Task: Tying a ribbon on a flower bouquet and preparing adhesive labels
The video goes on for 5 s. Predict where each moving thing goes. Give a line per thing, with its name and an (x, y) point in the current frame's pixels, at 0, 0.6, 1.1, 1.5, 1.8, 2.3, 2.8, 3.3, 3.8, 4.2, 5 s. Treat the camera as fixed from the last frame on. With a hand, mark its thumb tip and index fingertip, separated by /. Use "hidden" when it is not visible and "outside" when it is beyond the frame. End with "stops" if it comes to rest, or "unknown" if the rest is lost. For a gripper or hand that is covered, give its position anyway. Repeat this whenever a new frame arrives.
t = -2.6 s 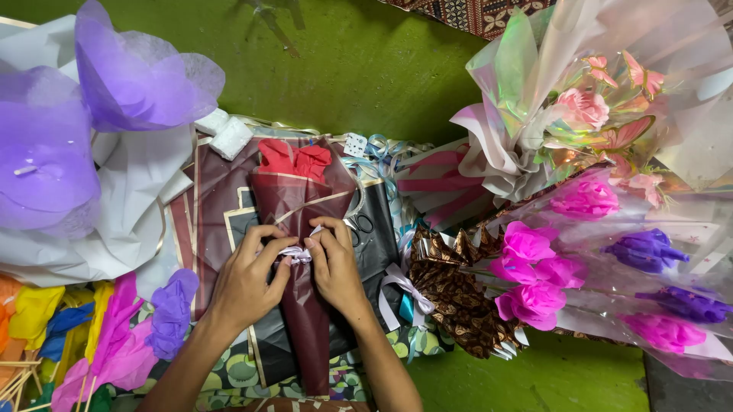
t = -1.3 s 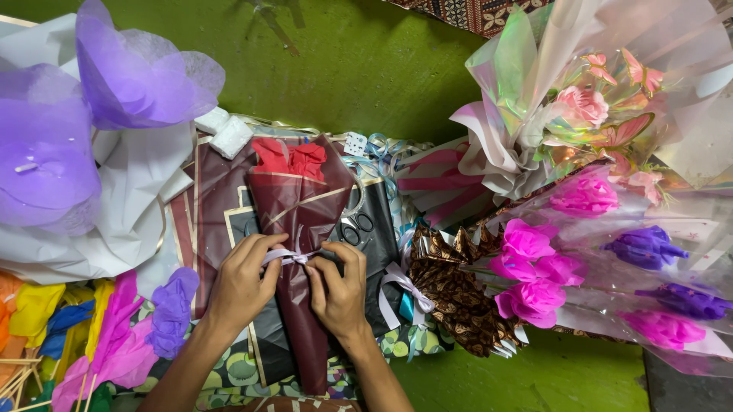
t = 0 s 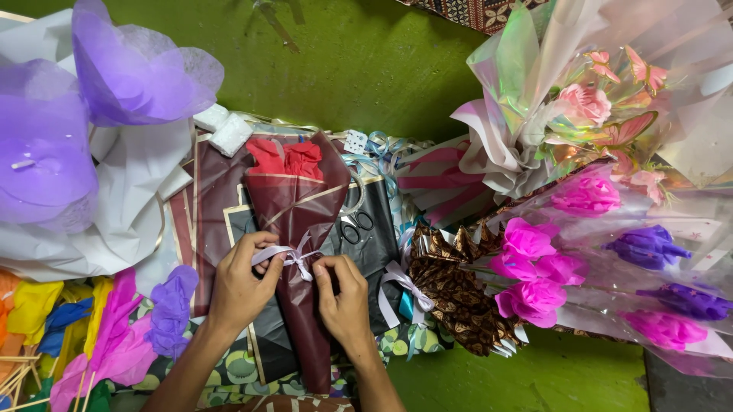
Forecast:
red flower bouquet in maroon wrap: (297, 235) (297, 235) (297, 235) (295, 235) (294, 235) (296, 235) (295, 236) (295, 235) (304, 234) (311, 225) (315, 228)
lilac ribbon: (295, 257) (299, 258) (299, 259) (294, 257) (293, 258) (297, 259) (295, 258) (295, 258) (304, 258) stops
left hand: (280, 255)/(273, 240) (284, 256)/(278, 242) (283, 255)/(279, 242) (279, 252)/(275, 239) (273, 252)/(273, 240) (274, 252)/(281, 246) (273, 244)/(276, 239) (279, 245)/(268, 240) (313, 281)/(291, 270) (303, 262)/(298, 262) (284, 228)/(291, 221)
right hand: (320, 266)/(316, 268) (319, 268)/(311, 273) (305, 269)/(310, 268) (309, 271)/(305, 272) (308, 284)/(308, 283) (312, 274)/(307, 274) (310, 274)/(306, 276) (311, 274)/(299, 271) (307, 243)/(311, 241) (329, 260)/(324, 260) (314, 280)/(310, 275)

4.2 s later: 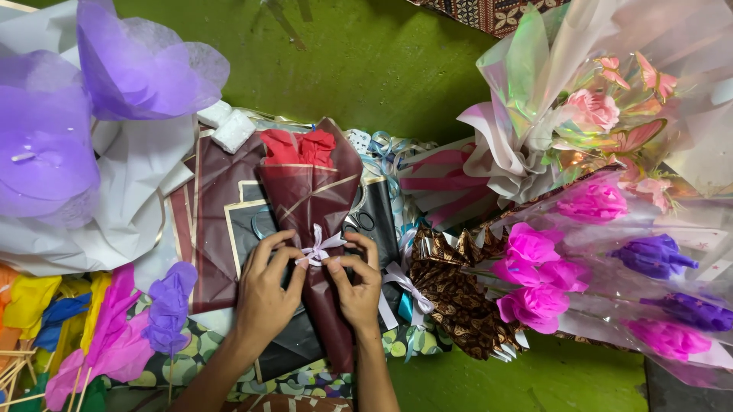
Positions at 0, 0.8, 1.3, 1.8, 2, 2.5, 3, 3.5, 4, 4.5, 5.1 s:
left hand: (304, 261)/(300, 261) (286, 226)/(293, 220) (294, 261)/(290, 271) (314, 263)/(309, 264) (317, 265)/(314, 264) (305, 266)/(303, 266) (304, 267)/(298, 269) (301, 240)/(298, 242) (311, 259)/(311, 235) (301, 260)/(312, 232) (300, 250)/(302, 231)
right hand: (331, 259)/(326, 259) (316, 279)/(312, 274) (328, 267)/(318, 260) (325, 260)/(341, 259) (318, 243)/(321, 235) (331, 239)/(336, 245) (333, 235)/(337, 244) (330, 247)/(344, 243) (326, 252)/(323, 240) (328, 257)/(314, 244) (327, 258)/(309, 243)

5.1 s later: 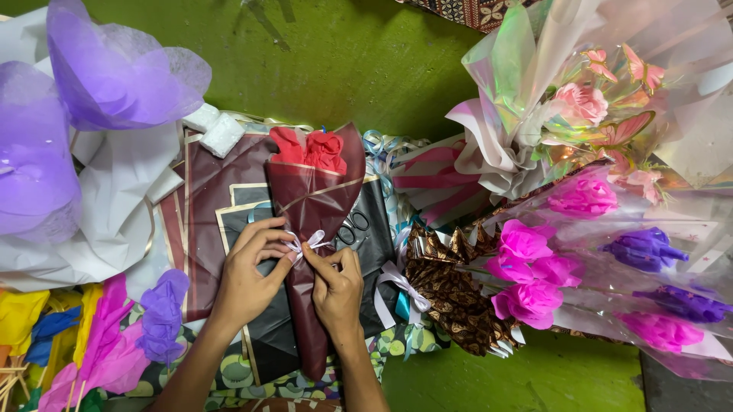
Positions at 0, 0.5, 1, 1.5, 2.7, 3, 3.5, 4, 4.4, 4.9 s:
red flower bouquet in maroon wrap: (310, 225) (299, 225) (291, 220) stops
roll of white tape: hidden hidden (347, 197) (358, 195) (348, 122) (344, 145) (357, 147) (362, 149) (367, 150) (362, 154)
left hand: (292, 254)/(294, 235) (297, 262)/(287, 248) (243, 247)/(242, 243) (281, 206)/(274, 182) (311, 113)/(334, 145) (345, 142)/(331, 157) (348, 144)/(344, 170) (350, 156)/(350, 172) (356, 152)/(352, 176) (347, 160)/(346, 181)
right hand: (321, 261)/(301, 246) (304, 268)/(303, 249) (328, 218)/(335, 206) (363, 225)/(362, 221) (380, 96)/(370, 137) (353, 115)/(366, 149) (368, 118)/(379, 153) (367, 119)/(385, 154) (368, 120)/(385, 156) (359, 125)/(379, 160)

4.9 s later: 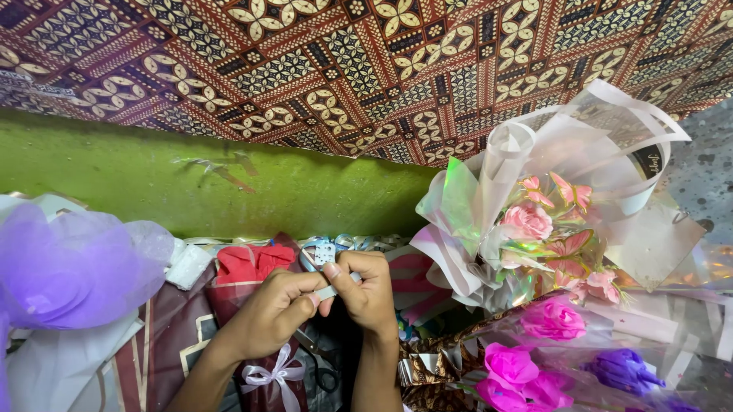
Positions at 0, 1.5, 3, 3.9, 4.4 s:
roll of white tape: (332, 290) (332, 278) (333, 234) (325, 260) (314, 249)
left hand: (318, 299)/(319, 318) (319, 288)/(322, 296) (298, 247)/(301, 236) (264, 247)/(267, 247) (260, 259)/(262, 257)
right hand: (326, 264)/(350, 292) (330, 256)/(352, 283) (316, 266)/(323, 266) (328, 290)/(336, 287) (340, 246)/(336, 263)

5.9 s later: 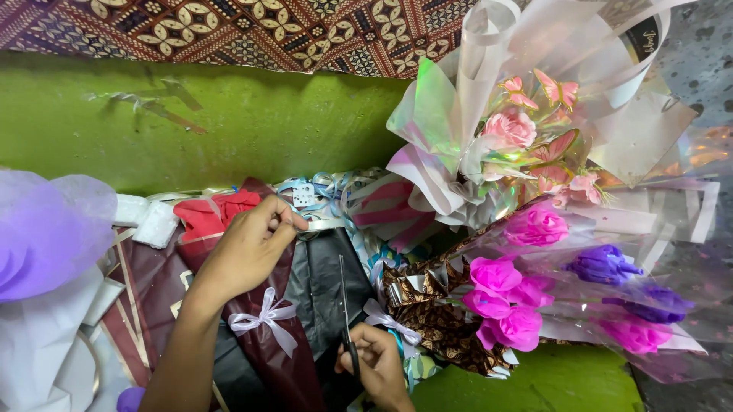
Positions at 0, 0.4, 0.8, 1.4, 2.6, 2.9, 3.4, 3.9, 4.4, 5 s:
roll of white tape: (321, 225) (322, 216) (317, 219) (304, 230) (309, 236) (306, 239) (297, 246) (302, 265) (304, 264) (297, 268)
black-handled scissors: (347, 324) (331, 298) (319, 288) (321, 279) (317, 299) (317, 300) (318, 315) (331, 303) (339, 307) (337, 308)
left hand: (293, 223)/(286, 230) (287, 217)/(292, 222) (292, 223)/(289, 230) (301, 240)/(303, 243) (305, 233)/(299, 242) (300, 235)/(295, 239) (289, 235)/(282, 238) (298, 255)/(290, 253) (302, 254)/(296, 255) (312, 271)/(305, 272)
right hand: (338, 352)/(340, 355) (346, 322)/(326, 325) (333, 317)/(313, 326) (341, 304)/(320, 309) (337, 325)/(290, 338) (336, 326)/(290, 344) (306, 356)/(329, 348) (338, 336)/(354, 316) (346, 345)/(363, 328) (343, 333)/(358, 329)

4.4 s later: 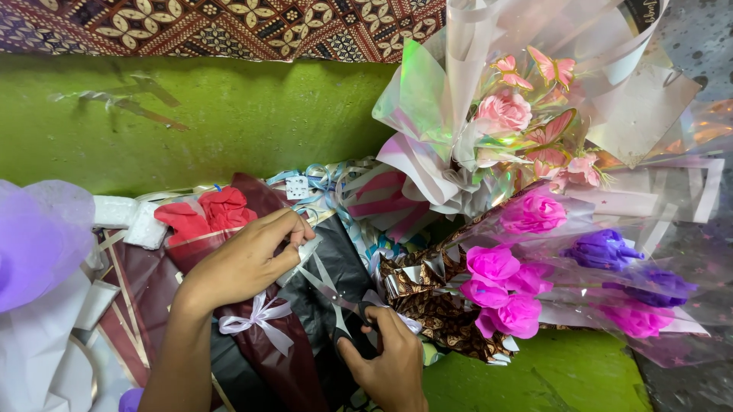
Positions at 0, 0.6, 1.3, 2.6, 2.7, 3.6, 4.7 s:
lilac ribbon: (255, 318) (255, 318) (255, 318) (255, 318) (255, 318) (255, 318) (244, 332)
black-handled scissors: (337, 300) (335, 301) (335, 273) hidden hidden (330, 266) (330, 266)
small piece of white tape: hidden hidden (289, 236) (315, 235) (314, 236) (274, 304) hidden
left hand: (295, 249)/(289, 250) (306, 266)/(299, 267) (295, 229)/(291, 242) (306, 232)/(331, 224) (313, 239)/(330, 226) (272, 299)/(270, 280) (231, 347)/(234, 322)
right hand: (344, 338)/(362, 320) (342, 326)/(356, 321) (341, 294)/(354, 269) (326, 241)/(323, 239) (324, 244)/(319, 243) (280, 303)/(275, 307) (256, 325)/(256, 340)

